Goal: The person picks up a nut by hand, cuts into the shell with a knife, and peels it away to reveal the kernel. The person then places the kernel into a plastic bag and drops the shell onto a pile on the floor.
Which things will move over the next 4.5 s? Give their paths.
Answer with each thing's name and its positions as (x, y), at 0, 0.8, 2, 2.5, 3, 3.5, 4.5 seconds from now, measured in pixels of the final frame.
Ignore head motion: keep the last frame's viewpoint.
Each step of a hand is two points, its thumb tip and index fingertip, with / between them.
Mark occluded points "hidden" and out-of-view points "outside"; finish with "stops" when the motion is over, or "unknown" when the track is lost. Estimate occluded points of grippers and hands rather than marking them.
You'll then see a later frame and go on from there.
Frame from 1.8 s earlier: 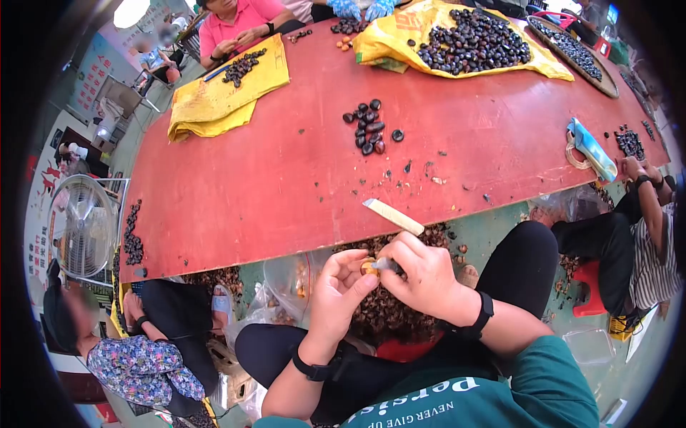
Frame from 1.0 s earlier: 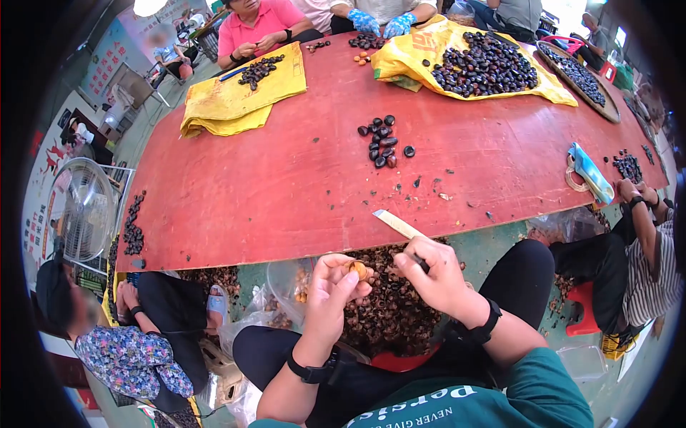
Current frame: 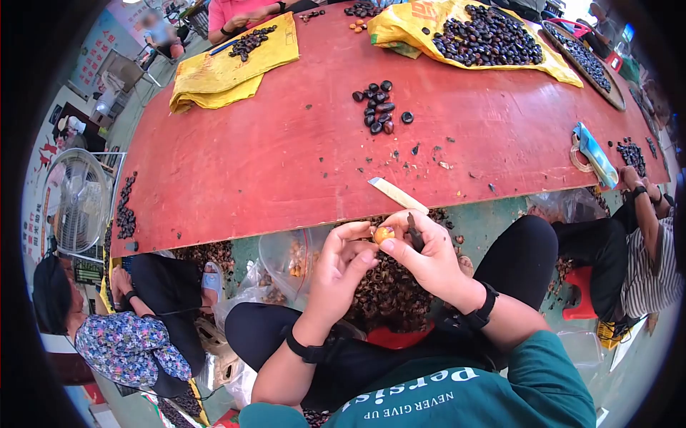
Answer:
partly peeled nut with yellow kernel: (383, 234) (354, 237) (345, 246) (349, 236) (354, 238) (357, 241) (353, 245)
small dark-handled peeling knife: (415, 235) (374, 244) hidden (370, 247) stops
left hand: (368, 247)/(369, 238) (347, 243)/(340, 225) (344, 250)/(341, 231) (340, 240)/(340, 225) (343, 243)/(343, 230) (347, 245)/(348, 232) (360, 255)/(343, 237)
right hand: (382, 243)/(384, 229) (377, 252)/(360, 218) (387, 247)/(367, 226) (375, 254)/(360, 219) (378, 250)/(358, 224) (384, 246)/(363, 230) (378, 255)/(359, 232)

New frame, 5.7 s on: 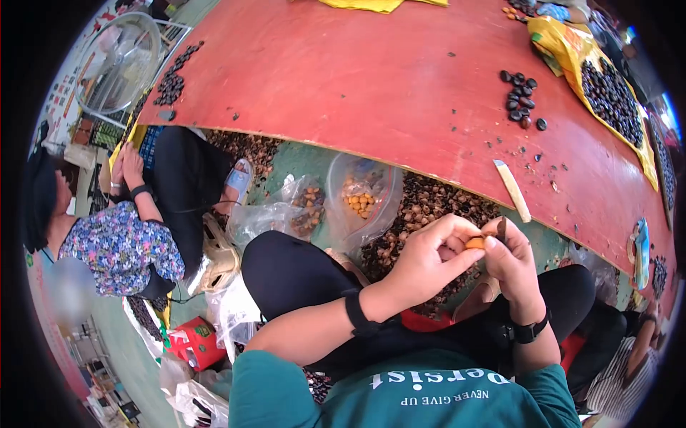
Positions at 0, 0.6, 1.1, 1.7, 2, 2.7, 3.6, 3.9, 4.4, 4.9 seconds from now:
partly peeled nut with yellow kernel: (476, 244) (459, 219) (456, 232) (460, 225) (465, 231) (485, 247) (484, 253) (488, 251) (488, 238) (488, 248)
small dark-handled peeling knife: (502, 230) (483, 232) (479, 232) (474, 232) (479, 240) (500, 250) (503, 266) (507, 262) (513, 254) (506, 261)
left hand: (477, 254)/(474, 231) (461, 229)/(457, 209) (457, 242)/(453, 223) (460, 234)/(458, 214) (465, 242)/(463, 221) (483, 256)/(483, 228) (483, 265)/(479, 244) (488, 261)/(483, 244) (489, 244)/(485, 217) (487, 257)/(481, 235)
right hand: (488, 240)/(483, 241) (482, 232)/(473, 208) (473, 243)/(460, 227) (472, 239)/(462, 214) (479, 249)/(471, 218) (503, 259)/(495, 230) (501, 273)/(503, 241) (502, 265)/(502, 238) (512, 262)/(517, 227) (504, 268)/(502, 240)

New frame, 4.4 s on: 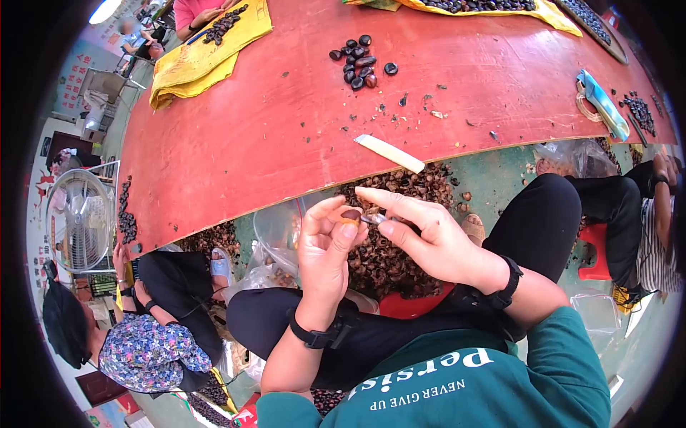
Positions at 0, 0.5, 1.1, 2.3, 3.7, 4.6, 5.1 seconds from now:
dark-shelled nut: (357, 83) (357, 83) (357, 83) (357, 84) (362, 142) (357, 185) (359, 197)
small dark-handled peeling knife: (376, 219) (380, 228) hidden (409, 151) (392, 163) (380, 198) (380, 203)
knife with pale wooden handle: (390, 153) (390, 153) (390, 153) (397, 146) (387, 152) (406, 143) (406, 143)
left hand: (348, 225)/(338, 202) (361, 235)/(342, 219) (328, 220)/(345, 203) (367, 92)/(354, 75) (358, 144)/(357, 134) (358, 198)/(347, 172) (363, 208)/(350, 190)
right hand: (382, 227)/(363, 193) (384, 235)/(359, 213) (400, 211)/(386, 191) (400, 157)/(414, 149) (400, 166)/(387, 148) (386, 208)/(366, 172) (386, 210)/(361, 183)

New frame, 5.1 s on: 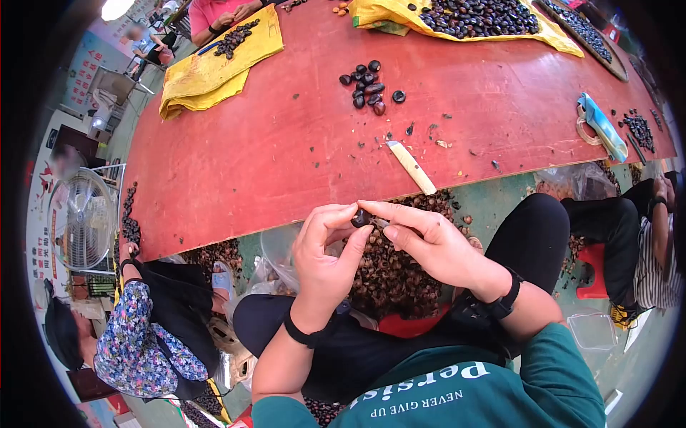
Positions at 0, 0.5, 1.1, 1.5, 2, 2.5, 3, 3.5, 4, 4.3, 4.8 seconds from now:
small dark-handled peeling knife: (382, 224) (390, 223) (402, 222) (410, 221) (379, 224) (379, 228) (378, 226) (377, 225) (377, 224) (376, 227) (374, 232)
left hand: (365, 228)/(352, 209) (374, 223)/(351, 201) (365, 229)/(366, 209) (351, 228)/(346, 206) (359, 229)/(347, 205) (362, 235)/(347, 216) (366, 233)/(354, 216) (351, 228)/(347, 206) (355, 226)/(348, 205) (356, 230)/(348, 213) (358, 237)/(348, 220)
right hand: (387, 231)/(364, 203) (383, 227)/(368, 196) (413, 190)/(397, 177) (386, 233)/(392, 219) (386, 232)/(367, 199) (386, 235)/(364, 205) (386, 236)/(365, 210) (392, 219)/(377, 196) (382, 231)/(364, 199) (383, 235)/(363, 206) (384, 238)/(361, 212)

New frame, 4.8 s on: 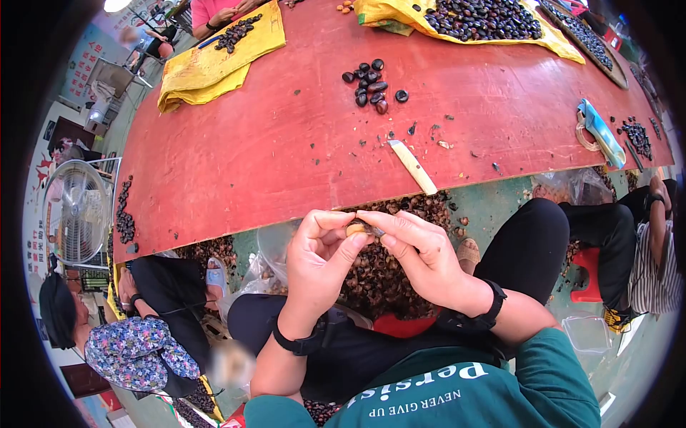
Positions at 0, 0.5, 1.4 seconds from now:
dark-shelled nut: (358, 229) (398, 257) (361, 219)
left hand: (361, 237)/(351, 220) (393, 265)/(388, 249) (364, 228)/(351, 208)
right hand: (387, 238)/(365, 212) (413, 187)/(396, 171) (385, 234)/(372, 200)

